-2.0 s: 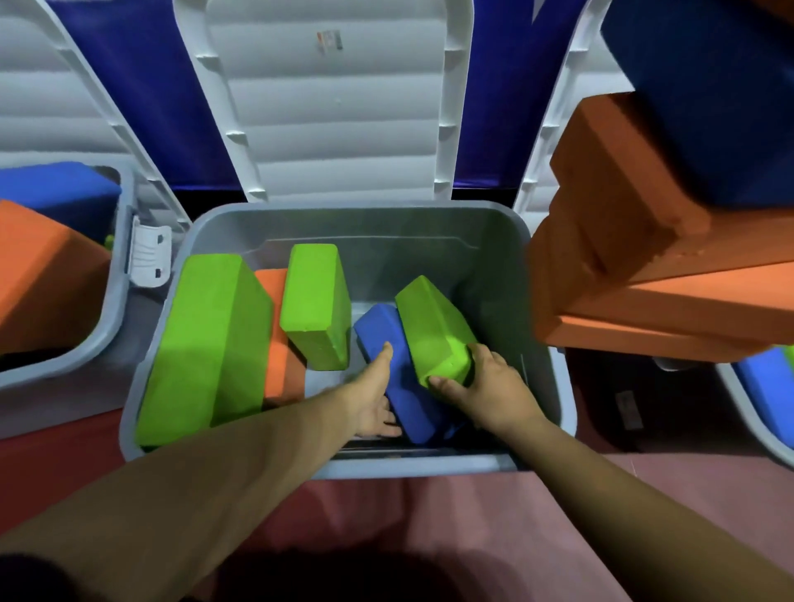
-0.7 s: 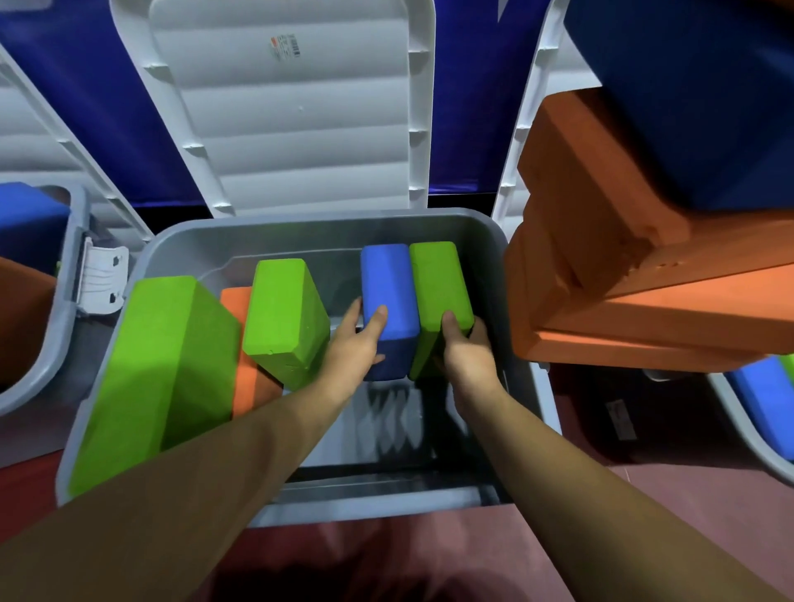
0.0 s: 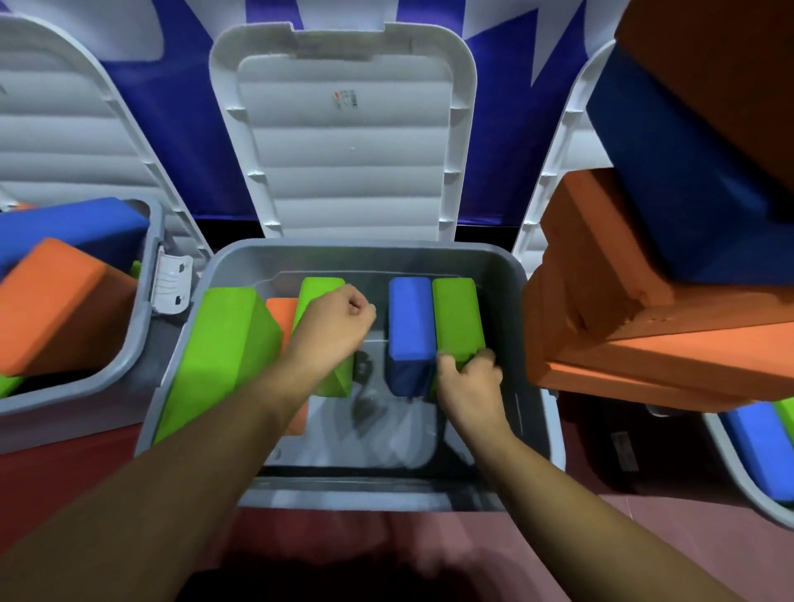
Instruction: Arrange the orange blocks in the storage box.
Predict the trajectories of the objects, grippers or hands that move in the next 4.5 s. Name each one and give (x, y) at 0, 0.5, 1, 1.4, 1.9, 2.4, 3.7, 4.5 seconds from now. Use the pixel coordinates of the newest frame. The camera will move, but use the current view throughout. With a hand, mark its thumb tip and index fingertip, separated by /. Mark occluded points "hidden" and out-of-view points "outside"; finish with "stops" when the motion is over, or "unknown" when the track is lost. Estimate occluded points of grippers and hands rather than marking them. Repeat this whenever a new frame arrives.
green foam block: (323, 325) (337, 324) (368, 330) (366, 318) stops
green foam block: (220, 351) (220, 351) (220, 351) (221, 385) (254, 310) (336, 336) (419, 420) (414, 395)
orange foam block: (284, 325) (284, 325) (284, 325) (284, 325) (284, 325) (269, 367) (304, 432) (308, 416)
left hand: (369, 309)/(364, 316) (357, 342)/(312, 333) (377, 331)/(330, 311) (231, 354)/(170, 335) (217, 309)/(221, 322) (304, 415)/(246, 393) (328, 360)/(294, 362) (331, 391)/(293, 316)
right hand: (444, 356)/(466, 359) (425, 352)/(450, 320) (429, 347)/(463, 318) (279, 376)/(296, 369) (295, 338)/(324, 351) (356, 327)/(404, 268) (416, 413)/(426, 347) (423, 443)/(442, 372)

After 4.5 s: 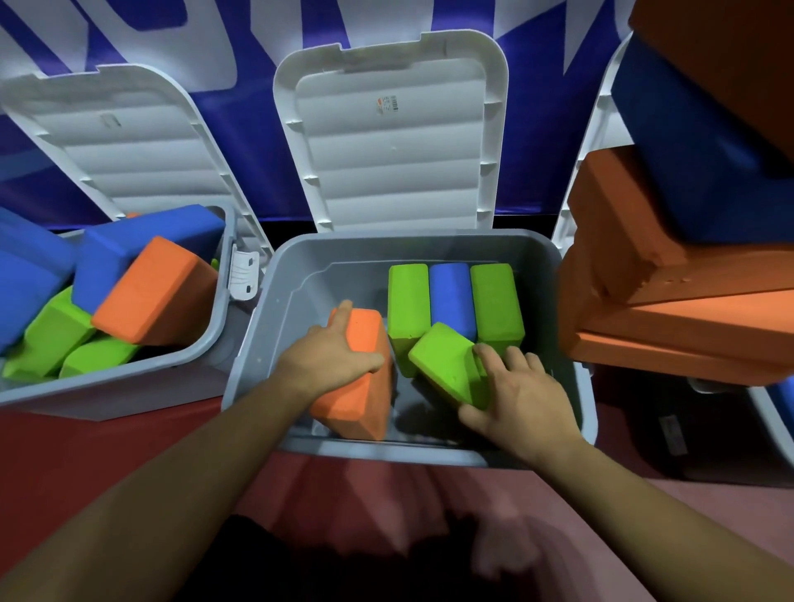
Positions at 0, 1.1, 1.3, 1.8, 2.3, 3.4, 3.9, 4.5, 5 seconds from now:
green foam block: (452, 365) (509, 357) (509, 371) (506, 390) (501, 388) (511, 392) stops
orange foam block: (360, 376) (451, 372) (456, 377) (460, 391) stops
orange foam block: (726, 62) (726, 62) (726, 62) (726, 62) (726, 62) outside outside outside (280, 155)
blue foam block: (701, 161) (701, 161) (701, 161) (701, 161) (701, 161) (701, 161) (742, 163) (777, 83) (482, 130)
left hand: (378, 358)/(346, 296) (482, 365)/(446, 297) (485, 368)/(451, 305) (473, 379)/(455, 335) (462, 385)/(448, 335) outside/(712, 43) outside (566, 0)/(551, 2) (189, 63)/(143, 90)
right hand: (459, 405)/(477, 344) (482, 398)/(535, 333) (499, 382)/(532, 341) (537, 405)/(541, 350) (529, 395)/(520, 367) outside outside outside outside

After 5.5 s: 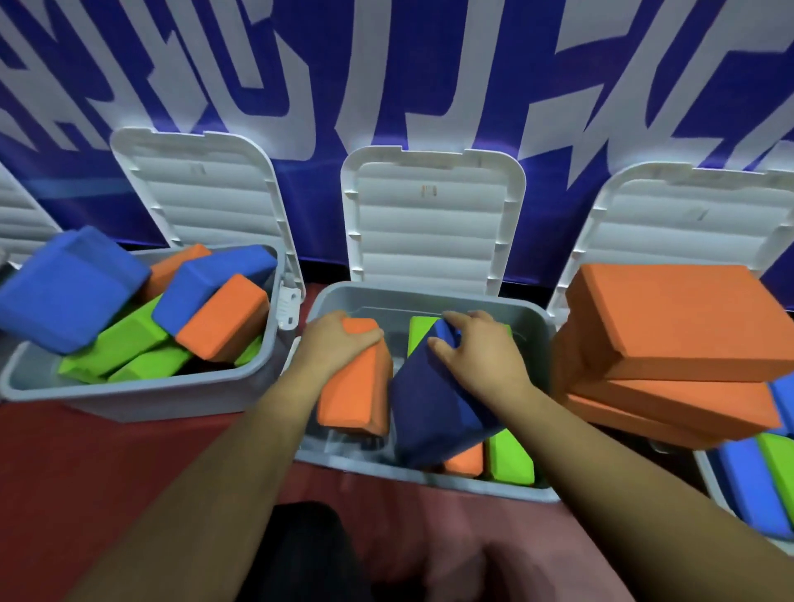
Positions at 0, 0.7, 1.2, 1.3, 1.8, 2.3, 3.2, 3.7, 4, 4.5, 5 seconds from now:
orange foam block: (356, 379) (380, 411) (382, 414) (383, 411) (380, 417) (372, 406) stops
blue foam block: (437, 400) (421, 420) stops
orange foam block: (680, 320) (680, 320) (680, 320) (680, 320) (680, 320) (680, 320) (512, 269) (410, 205) (338, 245) (335, 271) (339, 299)
orange foam block: (676, 400) (676, 400) (676, 400) (676, 400) (676, 400) (676, 400) (662, 359) (597, 279) (476, 288) (397, 301) (393, 313)
left hand: (380, 326)/(357, 324) (387, 412)/(371, 362) (374, 399)/(377, 368) (389, 407)/(376, 366) (387, 419)/(372, 371) (515, 282)/(503, 292) (543, 304)/(503, 293) (433, 233)/(380, 226) (350, 268)/(298, 255) (350, 296)/(299, 265) (352, 323)/(305, 289)
right hand: (431, 336)/(443, 319) (411, 394)/(438, 378) (406, 405)/(425, 378) (411, 406)/(428, 375) (411, 404)/(429, 372) (589, 248)/(602, 231) (702, 350)/(753, 380) (642, 260)/(691, 256) (500, 275)/(532, 251) (412, 283)/(432, 268) (402, 292)/(419, 274)

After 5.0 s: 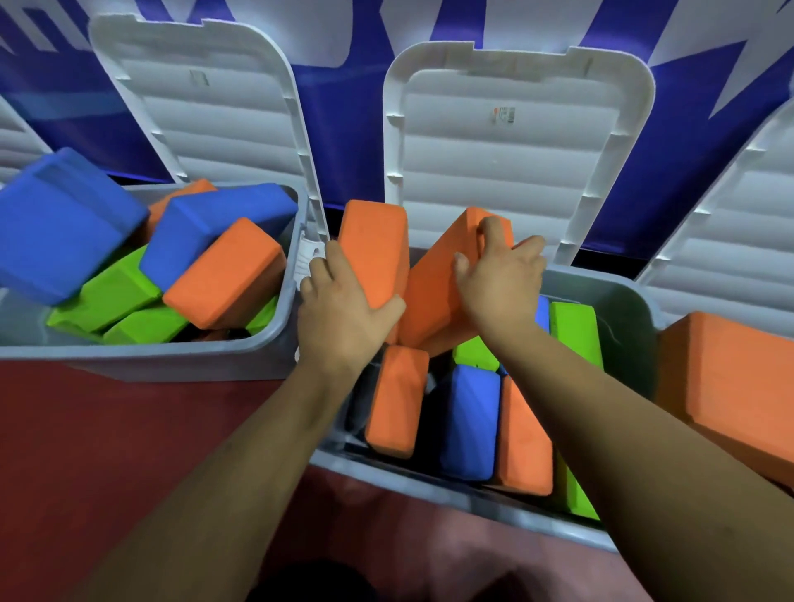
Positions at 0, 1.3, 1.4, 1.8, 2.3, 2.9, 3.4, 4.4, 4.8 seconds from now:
orange foam block: (373, 258) (393, 304) (394, 305) (399, 302) (395, 310) stops
orange foam block: (449, 283) (429, 308) (429, 310) (437, 313) stops
orange foam block: (732, 385) (732, 385) (732, 385) (732, 385) (732, 385) (780, 351) (458, 278) (355, 346) (351, 367)
left hand: (394, 295)/(330, 242) (394, 311)/(385, 280) (396, 310)/(387, 279) (411, 318)/(422, 288) (609, 333)/(612, 338) (672, 350)/(660, 322) (449, 253)/(435, 249) (368, 340)/(316, 294) (360, 355)/(319, 329)
right hand: (462, 255)/(488, 230) (426, 323)/(453, 287) (432, 329)/(455, 289) (453, 340)/(476, 301) (766, 345)/(773, 329) outside (504, 321)/(520, 268) (421, 435)/(414, 407) (426, 439)/(416, 405)

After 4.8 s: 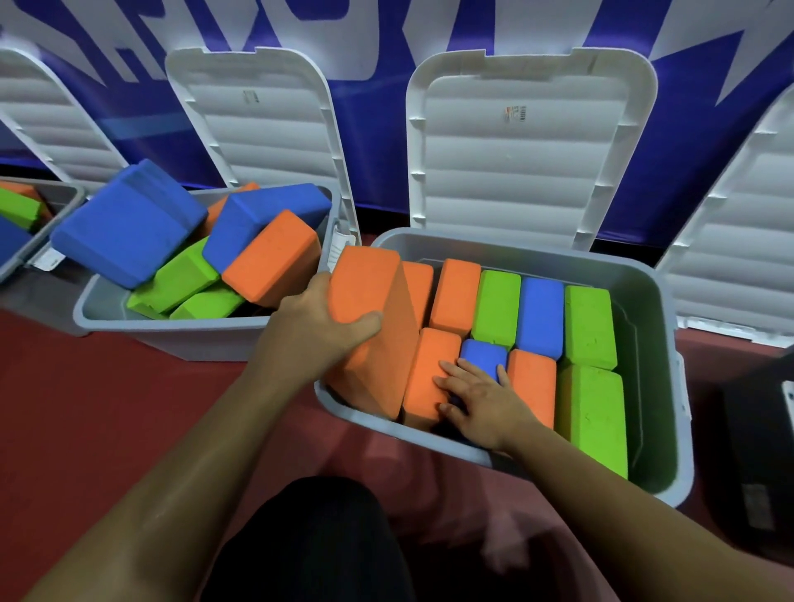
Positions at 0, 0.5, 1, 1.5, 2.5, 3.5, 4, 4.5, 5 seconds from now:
orange foam block: (373, 326) (366, 331) (386, 355) (392, 367) (389, 373) stops
left hand: (379, 311)/(347, 292) (377, 332)/(333, 310) (407, 358)/(398, 302) (412, 368)/(403, 312) (431, 354)/(417, 310) (433, 330)/(423, 293) (442, 342)/(440, 304) (434, 344)/(450, 308) (466, 368)/(487, 317)
right hand: (441, 401)/(433, 374) (441, 404)/(433, 374) (458, 394)/(450, 367) (498, 389)/(516, 350) (539, 352)/(565, 327) (515, 352)/(545, 324) (541, 354)/(569, 328) (564, 360)/(549, 322) (534, 360)/(545, 322)

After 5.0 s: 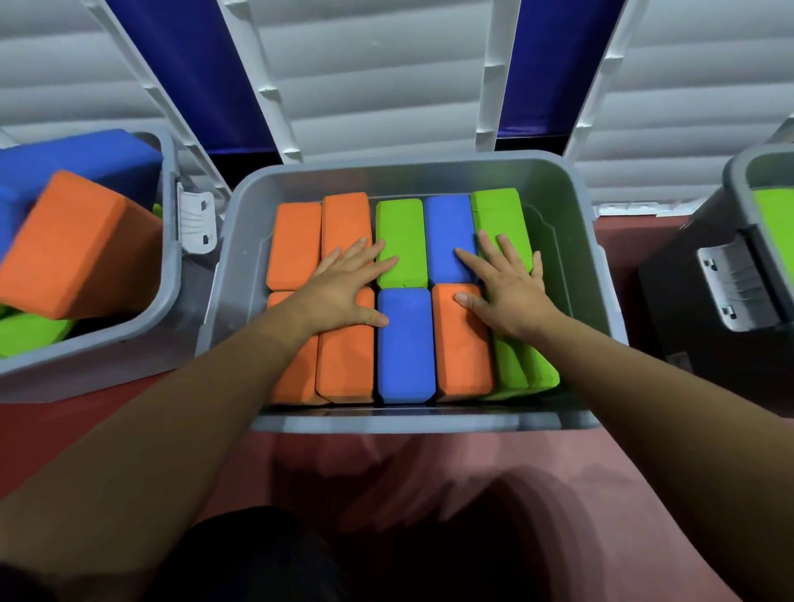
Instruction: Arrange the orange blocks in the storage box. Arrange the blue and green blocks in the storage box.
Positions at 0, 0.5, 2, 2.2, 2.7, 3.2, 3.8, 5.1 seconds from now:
blue foam block: (72, 168) (72, 168) (72, 168) (72, 168) (72, 168) (72, 168) (59, 183) outside
orange foam block: (78, 247) (78, 247) (78, 247) (78, 247) (78, 247) (78, 247) (74, 252) (208, 268)
left hand: (384, 322)/(395, 256) (377, 297)/(356, 245) (359, 268)/(332, 227) (314, 171)/(281, 143) unknown
right hand: (456, 293)/(460, 246) (453, 288)/(457, 246) (447, 248)/(466, 218) (514, 147)/(555, 133) unknown

